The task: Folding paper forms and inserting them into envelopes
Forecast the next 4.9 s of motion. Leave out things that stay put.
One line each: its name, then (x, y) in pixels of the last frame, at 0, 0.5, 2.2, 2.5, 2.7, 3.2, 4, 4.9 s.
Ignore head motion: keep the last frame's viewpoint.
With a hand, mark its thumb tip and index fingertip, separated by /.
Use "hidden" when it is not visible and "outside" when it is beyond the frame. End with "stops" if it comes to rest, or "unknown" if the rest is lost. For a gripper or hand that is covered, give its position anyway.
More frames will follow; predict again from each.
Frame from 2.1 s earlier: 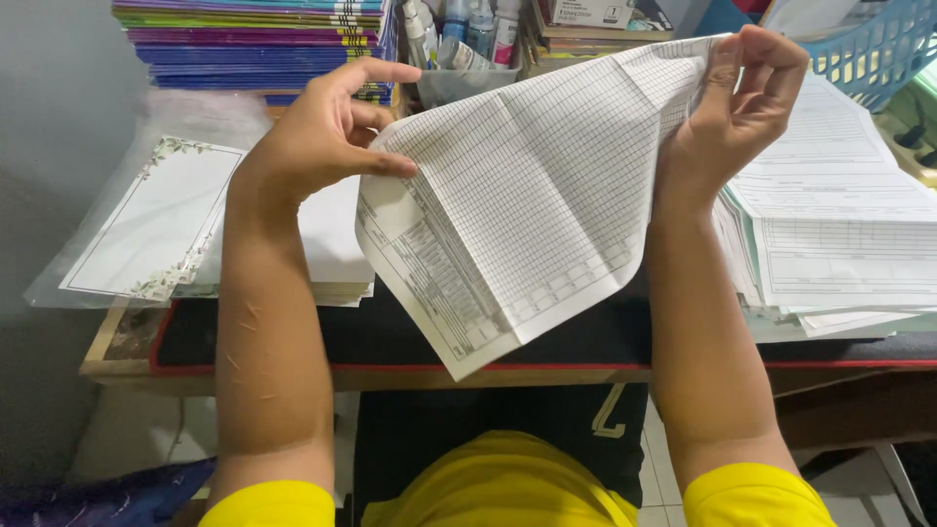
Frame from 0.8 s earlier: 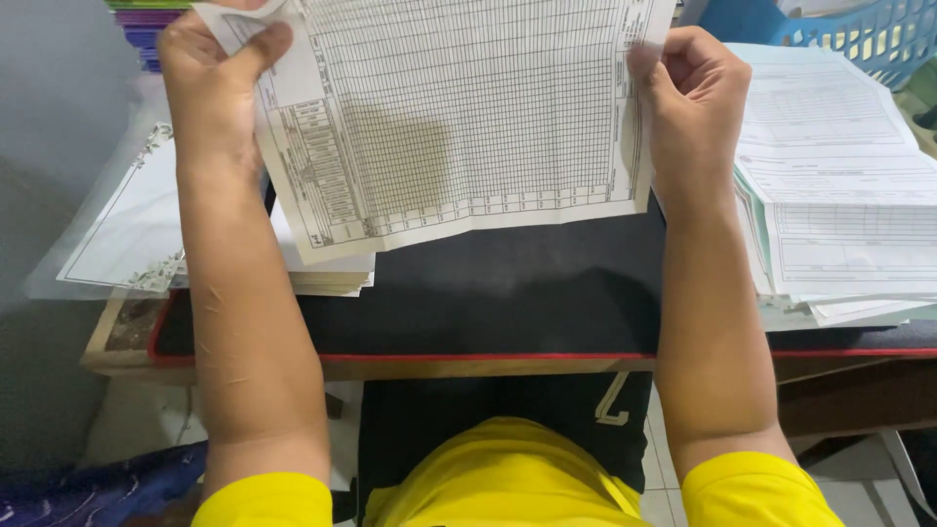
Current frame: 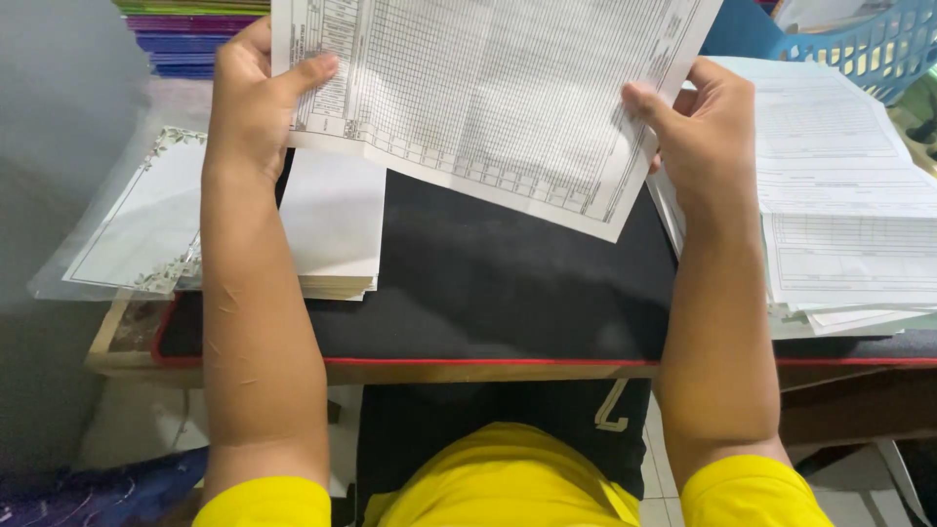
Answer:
printed grid form sheet: (483, 88) (777, 98) hidden (835, 60) (836, 76) (827, 149) (805, 164) (795, 174)
left hand: (336, 63)/(330, 33) (332, 44)/(315, 24) (377, 75)/(359, 62) (401, 91)/(384, 79) (410, 100)/(398, 83) (433, 107)/(420, 92) (443, 121)/(429, 102) (444, 130)/(433, 108)
right hand: (633, 78)/(635, 76) outside unknown

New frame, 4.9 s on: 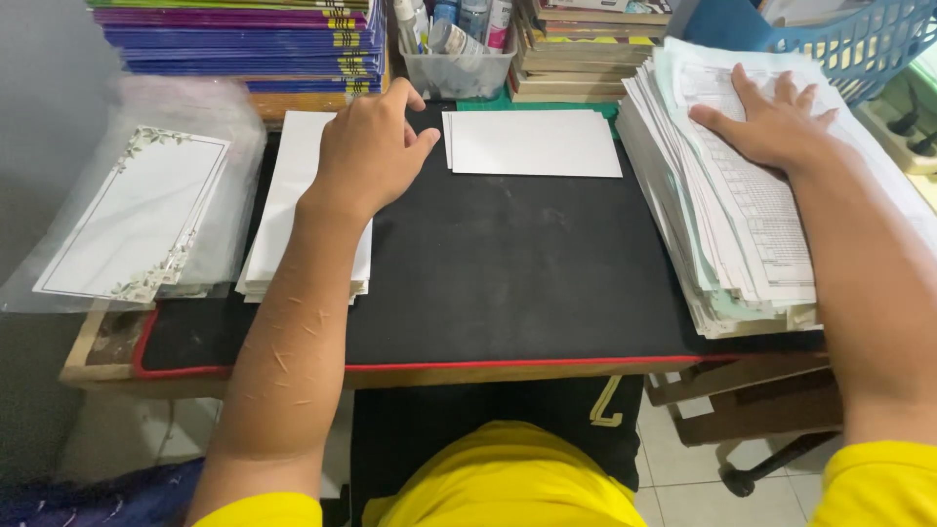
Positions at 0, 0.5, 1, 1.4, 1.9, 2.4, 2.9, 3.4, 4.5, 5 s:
printed grid form sheet: (783, 183) (762, 178) (798, 165) stops
white envelope: (533, 143) (533, 143) (533, 143) (510, 142) (532, 96) (515, 109) (508, 121) (469, 125) (508, 115) (477, 94)
printed lined form sheet: hidden hidden hidden hidden hidden hidden hidden hidden (563, 147) (578, 83)
left hand: (429, 135)/(418, 112) (447, 147)/(432, 122) (453, 156)/(439, 134) (456, 163)/(444, 142) (513, 173)/(470, 94) (461, 129)/(448, 67) (467, 117)/(435, 163) (463, 112)/(471, 106) (482, 115)/(435, 46) (411, 74)/(382, 44)

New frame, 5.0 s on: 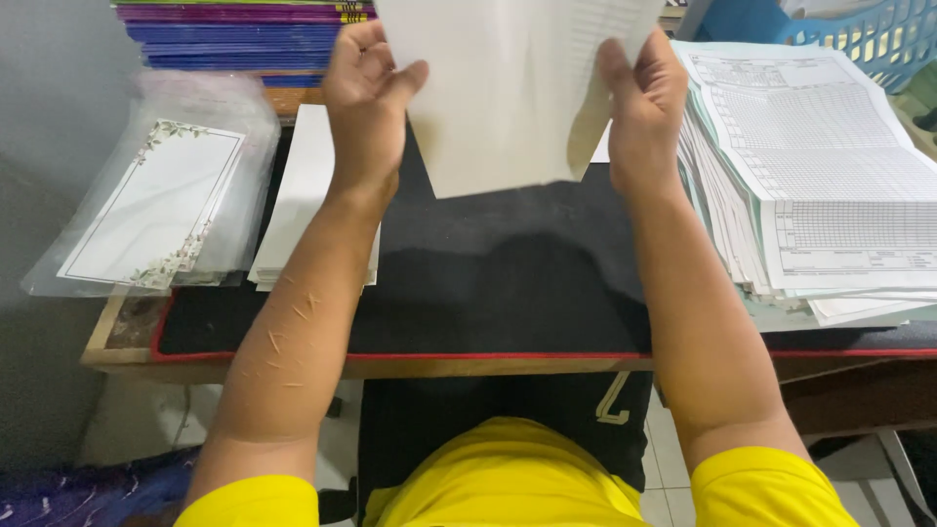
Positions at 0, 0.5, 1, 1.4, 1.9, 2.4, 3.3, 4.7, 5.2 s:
white envelope: (490, 88) (375, 52) (441, 54) (517, 76) (507, 113) (337, 166) (329, 203) (345, 190) (332, 170)
printed lined form sheet: (593, 73) (562, 75) (465, 286) stops
left hand: (425, 69)/(397, 38) (360, 62)/(338, 24) (426, 67)/(403, 55) (401, 54)/outside (450, 90)/(453, 53) (288, 141)/(295, 118) (336, 131)/(277, 85) (366, 200)/(343, 141) (397, 266)/(357, 214)
right hand: (610, 49)/(599, 41) (581, 126)/(557, 88) (536, 109)/(528, 86) (642, 35)/(644, 40) (619, 40)/(623, 33) (527, 106)/(535, 106) (382, 267)/(380, 188) (406, 152)/(411, 122) (380, 110)/(369, 113)

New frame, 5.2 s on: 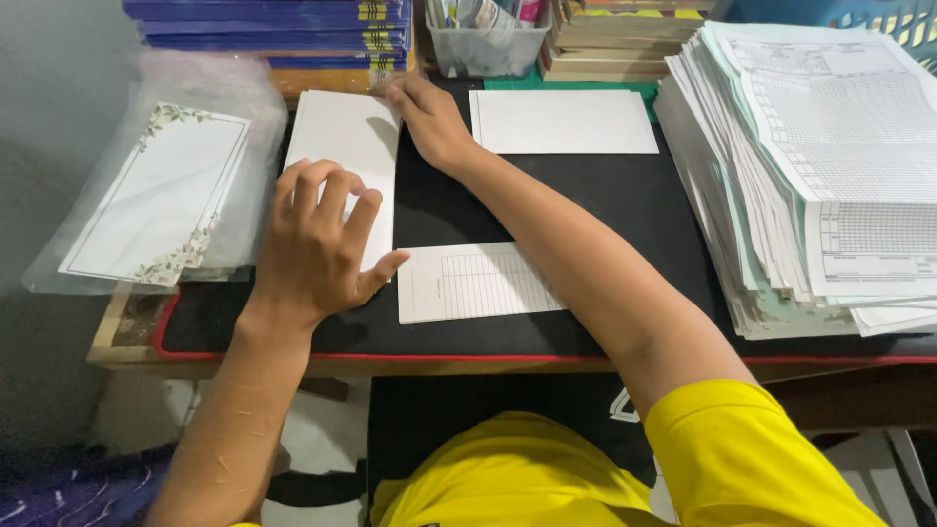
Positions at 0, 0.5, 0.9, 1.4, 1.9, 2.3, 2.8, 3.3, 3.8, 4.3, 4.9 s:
white envelope: (343, 154) (343, 182) (335, 182) (328, 180) (331, 177) stops
printed lined form sheet: (476, 281) (476, 281) (476, 281) (476, 281) (476, 281) (476, 281) (474, 290) (558, 305) (550, 193) (564, 115) (505, 77)
left hand: (412, 258)/(369, 201) (324, 201)/(306, 173) (303, 115)/(290, 112) (278, 68)/(284, 75) (286, 72)/(324, 77) (281, 73)/(307, 78) (312, 92)/(296, 66) (558, 180)/(552, 131) (535, 194)/(530, 145) (506, 69)/(509, 52) outside
right hand: (390, 88)/(378, 91) (401, 83)/(405, 63) (394, 104)/(428, 96) (379, 123)/(407, 103) (361, 128)/(396, 98) (357, 126)/(401, 99) (472, 324)/(448, 217) (519, 286)/(503, 245) (548, 161)/(557, 161) (569, 94)/(638, 77) (590, 84)/(601, 67)

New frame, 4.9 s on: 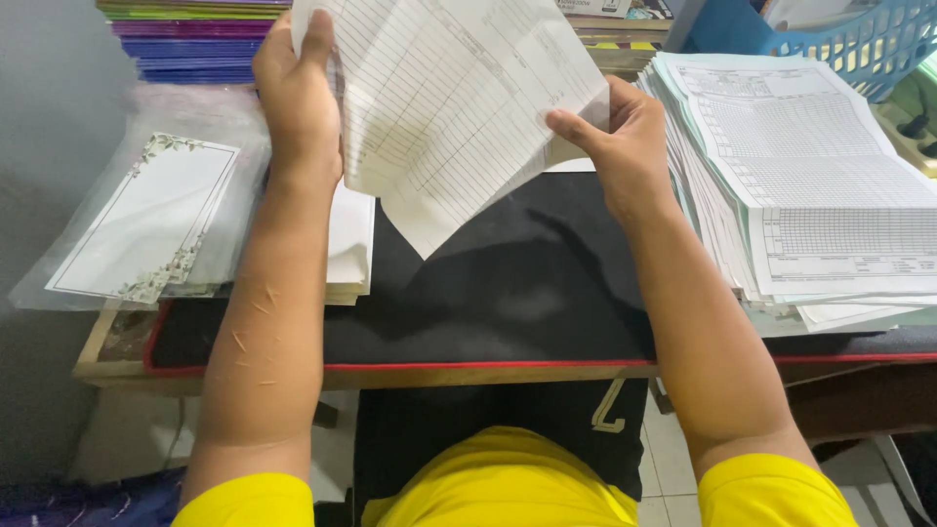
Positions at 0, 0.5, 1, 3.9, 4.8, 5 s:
printed lined form sheet: (454, 110) (401, 74) (505, 100) (865, 177) (820, 118) (799, 90)
left hand: (320, 12)/outside (297, 19)/outside (453, 102)/(461, 85) (633, 389)/(526, 439) (479, 194)/(449, 182) (474, 188)/(450, 185)
right hand: (546, 114)/(557, 99) (567, 99)/(550, 93) (542, 116)/(540, 92) outside unknown

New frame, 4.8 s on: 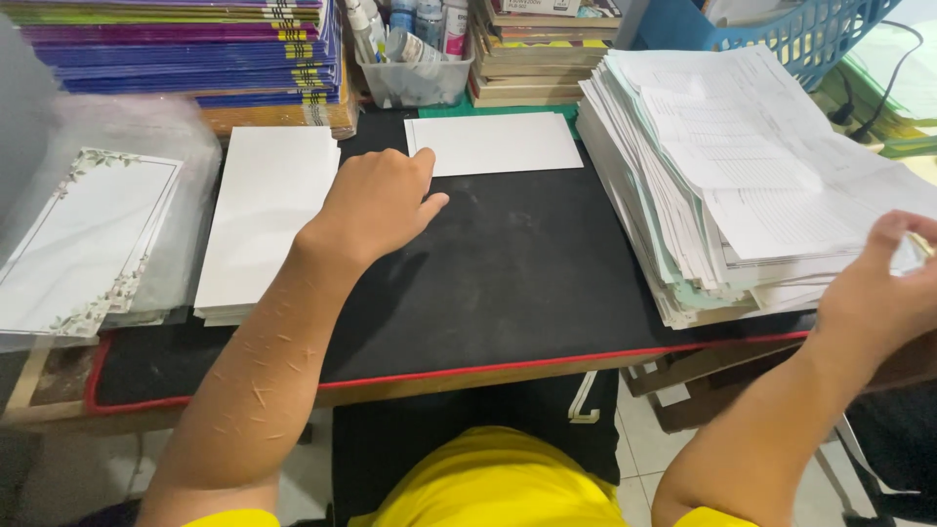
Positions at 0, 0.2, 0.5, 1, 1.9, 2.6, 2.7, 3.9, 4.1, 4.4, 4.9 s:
printed lined form sheet: (761, 112) (740, 87) stops
white envelope: (496, 143) (496, 143) (496, 143) (476, 146) (484, 84) (445, 134) (442, 137) (437, 157) (439, 153) (438, 148) (429, 195)
left hand: (442, 197)/(410, 186) (436, 190)/(411, 189) (432, 196)/(411, 190) (433, 199)/(413, 193) (461, 171)/(416, 91) (407, 114)/(408, 93) (408, 114)/(414, 92) (408, 133)/(417, 112) (407, 134)/(416, 115) (406, 133)/(416, 115) (400, 168)/(421, 148)

